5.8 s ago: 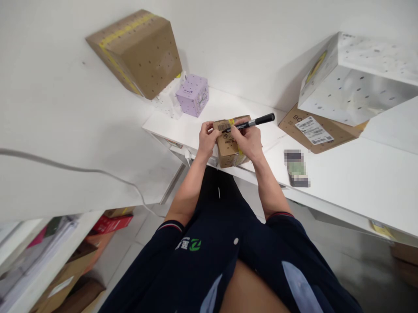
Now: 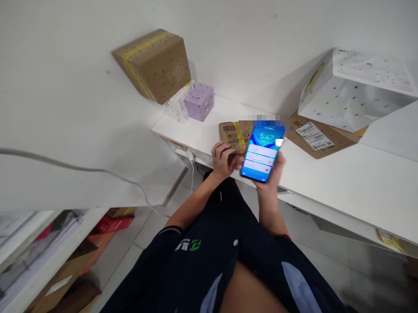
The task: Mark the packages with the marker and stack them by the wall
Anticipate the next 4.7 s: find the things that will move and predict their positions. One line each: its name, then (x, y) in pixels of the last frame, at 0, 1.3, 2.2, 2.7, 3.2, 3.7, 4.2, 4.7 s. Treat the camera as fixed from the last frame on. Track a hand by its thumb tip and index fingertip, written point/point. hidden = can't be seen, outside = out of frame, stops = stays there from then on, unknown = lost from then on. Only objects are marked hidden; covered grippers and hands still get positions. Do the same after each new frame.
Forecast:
small cardboard box with yellow tape: (236, 140) (228, 144) (219, 108) (222, 102) stops
smartphone with banknote in its case: (263, 151) (300, 176) stops
white avocado-print Super Meal box: (353, 90) (353, 90) (353, 90) (353, 90) (345, 94) (235, 140) (233, 140) (235, 133)
left hand: (237, 157)/(233, 151) (215, 156)/(214, 157) (232, 128)/(224, 113) (250, 134)/(250, 123) (288, 117)/(290, 108) (213, 157)/(208, 148) (211, 156)/(203, 145) (212, 142)/(204, 127)
right hand: (276, 148)/(252, 144) (247, 150)/(246, 142) (252, 152)/(252, 148) outside (365, 124)/(385, 110) (255, 162)/(260, 160) (253, 162)/(259, 152) (250, 148)/(254, 135)

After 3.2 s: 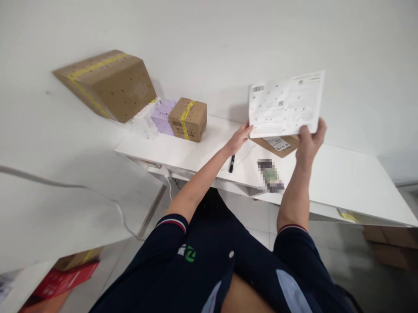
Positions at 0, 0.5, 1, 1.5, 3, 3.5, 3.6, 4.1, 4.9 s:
white avocado-print Super Meal box: (286, 105) (207, 151) (205, 152) (205, 145) (207, 158) (207, 158) (208, 156) (205, 157) (203, 154)
left hand: (250, 126)/(251, 118) (188, 171)/(182, 163) (186, 170)/(176, 160) (184, 157)/(174, 143) unknown
right hand: (306, 126)/(316, 114) (230, 170)/(234, 167) (227, 170)/(233, 159) (222, 157)/(224, 145) (221, 181)/(227, 170) (222, 179)/(231, 166) (226, 175)/(233, 163) (227, 169)/(228, 163) (223, 175)/(225, 170)

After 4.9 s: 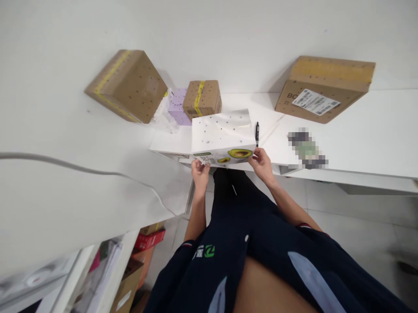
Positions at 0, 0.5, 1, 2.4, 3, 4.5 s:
black marker: (257, 136) (257, 136) (254, 135) (231, 121) (231, 112) (277, 131)
white avocado-print Super Meal box: (223, 137) (219, 133) (219, 134) (217, 130) stops
left hand: (209, 162)/(201, 161) (203, 161)/(194, 154) (224, 150)/(219, 142) (231, 143)/(225, 136) stops
right hand: (248, 156)/(249, 150) (258, 146)/(258, 137) (258, 143)/(254, 137) (232, 121)/(233, 119) (232, 120)/(236, 127) (274, 123)/(272, 117)

